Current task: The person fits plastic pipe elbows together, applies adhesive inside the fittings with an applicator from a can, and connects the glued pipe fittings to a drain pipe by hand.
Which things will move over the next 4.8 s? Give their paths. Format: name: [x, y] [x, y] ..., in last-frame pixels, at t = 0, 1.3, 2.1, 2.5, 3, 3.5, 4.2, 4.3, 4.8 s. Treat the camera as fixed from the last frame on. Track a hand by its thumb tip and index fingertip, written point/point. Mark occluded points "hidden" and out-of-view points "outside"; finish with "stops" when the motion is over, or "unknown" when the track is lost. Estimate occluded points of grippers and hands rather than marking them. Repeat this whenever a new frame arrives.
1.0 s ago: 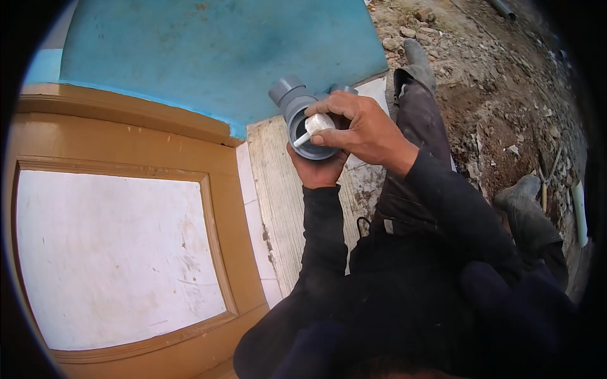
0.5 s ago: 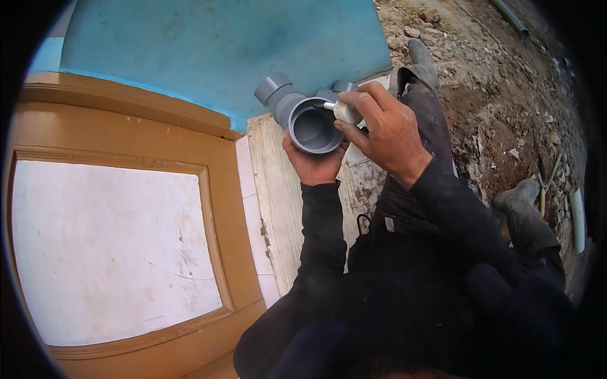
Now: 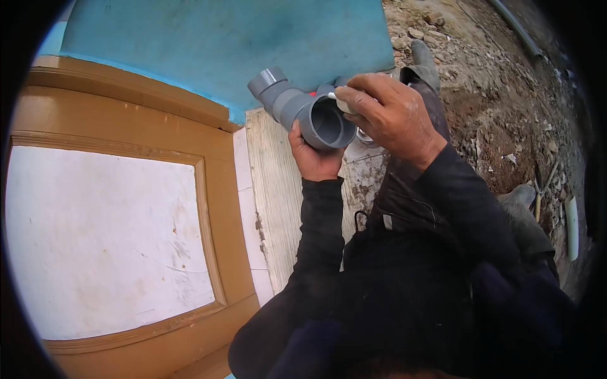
grey PVC double-elbow pipe assembly: [298, 109] [270, 134] [471, 95] [454, 106] [446, 115] [435, 120] [442, 117] stops
small white adhesive tube: [346, 104] [362, 138] [362, 122] hidden hidden hidden hidden hidden hidden
left hand: [293, 123]/[311, 102] [286, 150]/[279, 139] [473, 117]/[461, 99] [453, 122]/[445, 107] [445, 129]/[435, 116] [439, 136]/[431, 129] [443, 132]/[435, 123] [447, 127]/[435, 123] [446, 123]/[440, 118]
right hand: [353, 111]/[347, 93] [358, 124]/[359, 124] [498, 104]/[492, 111] [487, 90]/[497, 94] [456, 89]/[457, 92] [443, 95]/[444, 99] [453, 90]/[454, 93] [453, 90]/[454, 92] [445, 89]/[446, 90]

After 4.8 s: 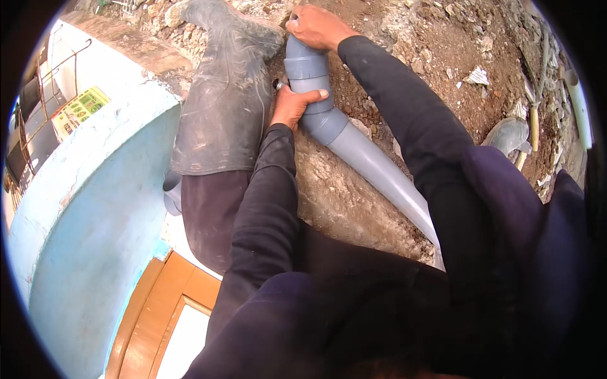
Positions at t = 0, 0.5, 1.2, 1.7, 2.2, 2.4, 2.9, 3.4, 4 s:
left hand: [325, 92]/[312, 77] [331, 94]/[319, 85] [330, 99]/[320, 86] [331, 98]/[321, 83] [331, 99]/[310, 77] [333, 98]/[318, 82] [332, 96]/[319, 89] [331, 95]/[317, 90] [331, 93]/[312, 91]
right hand: [288, 23]/[294, 14] [299, 25]/[300, 24] [299, 21]/[302, 23] [302, 21]/[306, 24] [301, 24]/[301, 19] [303, 21]/[302, 21] [309, 25]/[303, 28] [310, 20]/[315, 27] [333, 9]/[326, 25]

